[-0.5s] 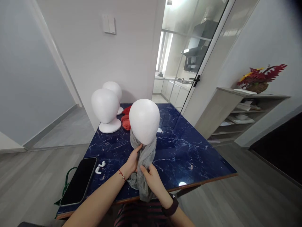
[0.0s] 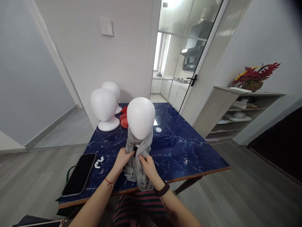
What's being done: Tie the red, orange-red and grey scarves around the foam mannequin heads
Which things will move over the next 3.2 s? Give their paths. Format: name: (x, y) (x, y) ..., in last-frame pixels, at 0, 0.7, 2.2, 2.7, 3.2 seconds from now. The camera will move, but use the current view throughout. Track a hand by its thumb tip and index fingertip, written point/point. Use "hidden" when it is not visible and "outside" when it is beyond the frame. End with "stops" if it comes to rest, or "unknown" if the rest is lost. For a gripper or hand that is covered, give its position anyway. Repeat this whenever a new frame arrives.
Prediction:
grey scarf: (139, 159) (135, 155) (140, 152) stops
left hand: (135, 152)/(133, 151) (127, 158)/(128, 157) (136, 151)/(138, 152) (141, 144)/(143, 148) (137, 145)/(141, 145)
right hand: (139, 155)/(136, 153) (138, 151)/(136, 150) (142, 156)/(140, 150) (141, 166)/(140, 154) unknown

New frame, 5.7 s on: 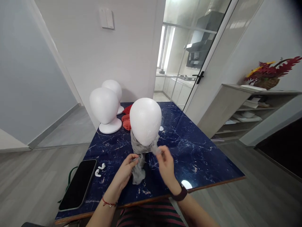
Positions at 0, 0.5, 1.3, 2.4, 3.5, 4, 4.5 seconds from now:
grey scarf: (142, 153) (145, 157) (145, 157) (147, 158) (167, 113) stops
white foam mannequin head: (145, 122) (145, 122) (145, 122) (149, 120) (170, 95) stops
left hand: (138, 160)/(137, 157) (137, 154)/(138, 156) (123, 144)/(126, 138) (136, 140)/(136, 135) unknown
right hand: (157, 152)/(155, 152) (153, 167)/(151, 165) (164, 135)/(161, 134) (159, 133)/(158, 137) (176, 104)/(175, 105) unknown

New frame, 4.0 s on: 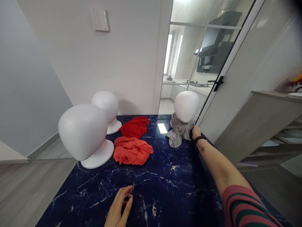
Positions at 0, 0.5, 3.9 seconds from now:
left hand: (132, 197)/(133, 188) (133, 202)/(137, 194) (88, 170)/(76, 158)

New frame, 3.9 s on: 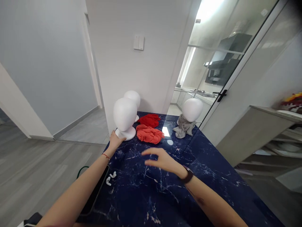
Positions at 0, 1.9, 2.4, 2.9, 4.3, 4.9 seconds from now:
white foam mannequin head: (125, 116) (148, 131) (151, 133) (151, 134) (155, 138) (155, 138)
orange-red scarf: (150, 134) (178, 155) (178, 154) (178, 155) (164, 185) (166, 194)
left hand: (126, 137)/(118, 130) (156, 153)/(144, 144) (155, 154)/(142, 144) (149, 161)/(139, 149) unknown
right hand: (149, 156)/(146, 146) (198, 144)/(189, 141) (189, 148)/(186, 144) (187, 149)/(187, 144) (245, 176)/(232, 173) (223, 187)/(216, 172)

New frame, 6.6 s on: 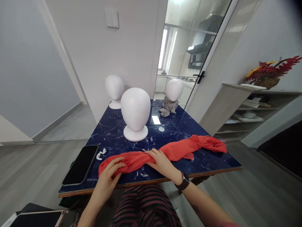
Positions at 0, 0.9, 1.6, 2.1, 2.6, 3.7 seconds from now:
orange-red scarf: (163, 153) (154, 145) (149, 117) (139, 82) (155, 136) (144, 151)
left hand: (121, 170)/(127, 165) (152, 162)/(152, 149) (105, 118)/(103, 120) (105, 93)/(109, 89) (122, 127)/(124, 124) (136, 135)/(138, 135)
right hand: (147, 163)/(144, 152) (155, 141)/(149, 143) (192, 128)/(185, 129) (163, 85)/(164, 91) (155, 125)/(152, 126) (144, 139)/(141, 142)

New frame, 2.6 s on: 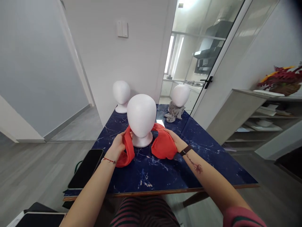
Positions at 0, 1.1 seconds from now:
orange-red scarf: (160, 143) (149, 158)
left hand: (127, 132)/(130, 129) (141, 141)/(143, 141)
right hand: (160, 132)/(157, 133) (149, 146)/(146, 149)

